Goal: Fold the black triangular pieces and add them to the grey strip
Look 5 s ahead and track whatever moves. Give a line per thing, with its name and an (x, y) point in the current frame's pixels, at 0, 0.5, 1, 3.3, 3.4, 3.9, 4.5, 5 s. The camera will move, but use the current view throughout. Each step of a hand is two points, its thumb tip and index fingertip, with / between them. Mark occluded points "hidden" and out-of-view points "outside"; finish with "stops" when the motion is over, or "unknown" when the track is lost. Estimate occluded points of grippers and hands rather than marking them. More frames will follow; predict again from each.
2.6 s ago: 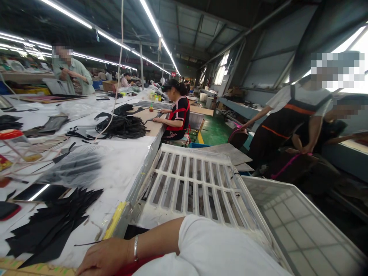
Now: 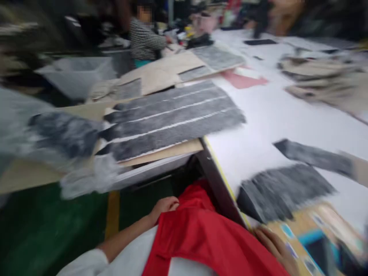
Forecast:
black triangular piece: hidden outside outside hidden hidden hidden (298, 266) (302, 273)
left hand: (177, 205)/(179, 207) (285, 262)/(290, 266) outside (149, 206)/(150, 196) (149, 207)/(152, 198) (156, 211)/(157, 203) (255, 249)/(264, 248) (289, 265)/(298, 263)

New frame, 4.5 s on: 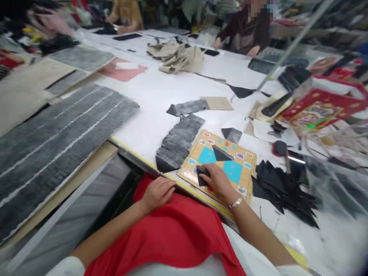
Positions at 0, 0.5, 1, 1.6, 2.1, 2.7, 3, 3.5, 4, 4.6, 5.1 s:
left hand: (172, 188)/(176, 183) (199, 178)/(203, 173) (199, 177)/(201, 172) (199, 177)/(200, 170) (200, 177)/(200, 167) (201, 178)/(200, 171) (202, 178)/(204, 169) (207, 187)/(206, 172) (209, 191)/(210, 174) (208, 194)/(213, 181) (208, 197)/(215, 183)
right hand: (203, 176)/(204, 169) (206, 171)/(210, 168) (205, 170)/(205, 170) (205, 174)/(201, 170) (203, 175)/(200, 170) (209, 175)/(204, 170) (214, 181)/(209, 175) (215, 188)/(212, 180) (218, 190)/(215, 184) (219, 193)/(215, 186) (220, 195)/(216, 186)

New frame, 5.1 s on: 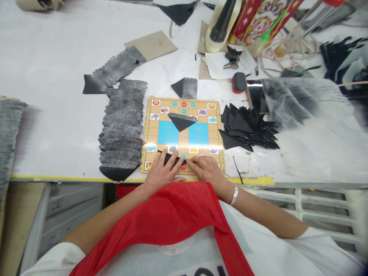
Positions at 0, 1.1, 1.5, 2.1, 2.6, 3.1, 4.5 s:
black triangular piece: (173, 159) (178, 166) (217, 142) hidden hidden hidden hidden
black triangular piece: (182, 122) (182, 122) (184, 120) (176, 151) (176, 155) (176, 157) (179, 159)
left hand: (182, 177)/(184, 159) (178, 172)/(174, 152) (184, 137)/(184, 127) (173, 163)/(172, 153) (173, 163)/(171, 153) (174, 162)/(170, 146) (182, 167)/(177, 151)
right hand: (193, 169)/(186, 162) (188, 165)/(190, 162) (232, 143)/(230, 146) (176, 150)/(177, 144) (177, 150)/(174, 147) (177, 156)/(172, 148) (190, 164)/(184, 157)

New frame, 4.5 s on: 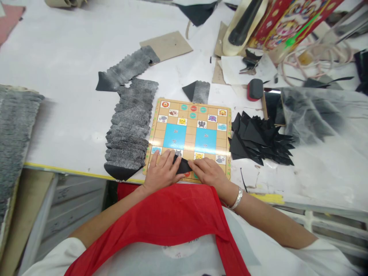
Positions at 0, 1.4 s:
left hand: (185, 175)/(182, 157) (189, 182)/(195, 165)
right hand: (194, 172)/(189, 164) (202, 178)/(196, 168)

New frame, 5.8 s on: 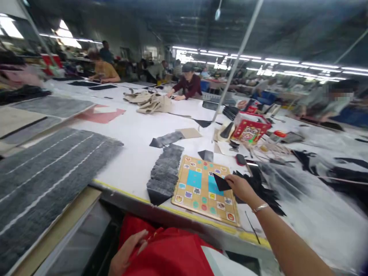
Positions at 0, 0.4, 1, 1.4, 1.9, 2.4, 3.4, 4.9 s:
small stack of grey-edged black triangles: (206, 156) (206, 156) (203, 155) (204, 153) (203, 176) (201, 180) (198, 177) (196, 174)
black triangular piece: hidden hidden hidden hidden hidden hidden (222, 167) (200, 196)
left hand: (140, 251)/(146, 233) (193, 201)/(198, 197) (199, 196)/(203, 187) (196, 182)/(194, 171) (201, 182)/(192, 172) (202, 192)/(191, 180) (202, 188)/(200, 182) (200, 208)/(199, 197)
right hand: (227, 181)/(224, 182) (231, 168)/(228, 169) (205, 152)/(208, 150) (205, 151)/(205, 146) (202, 174)/(196, 162) (204, 170)/(201, 163) (228, 171)/(223, 173) (200, 193)/(199, 192)

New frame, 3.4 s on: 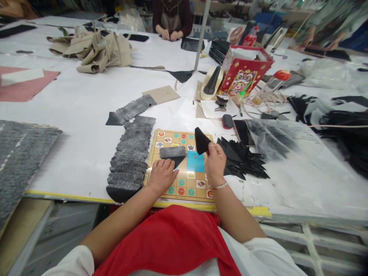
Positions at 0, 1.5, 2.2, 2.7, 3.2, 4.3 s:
black triangular piece: (201, 141) (175, 181) (175, 183) (169, 182) (173, 183) (172, 180)
left hand: (178, 170)/(175, 163) (176, 196)/(174, 183) (174, 189)/(169, 174) (169, 186)/(164, 173) (168, 187)/(168, 175) (185, 199)/(183, 180)
right hand: (209, 147)/(203, 148) (175, 177)/(174, 175) (175, 183)/(172, 177) (171, 181)/(168, 176) (183, 185)/(177, 180) (189, 190)/(184, 184)

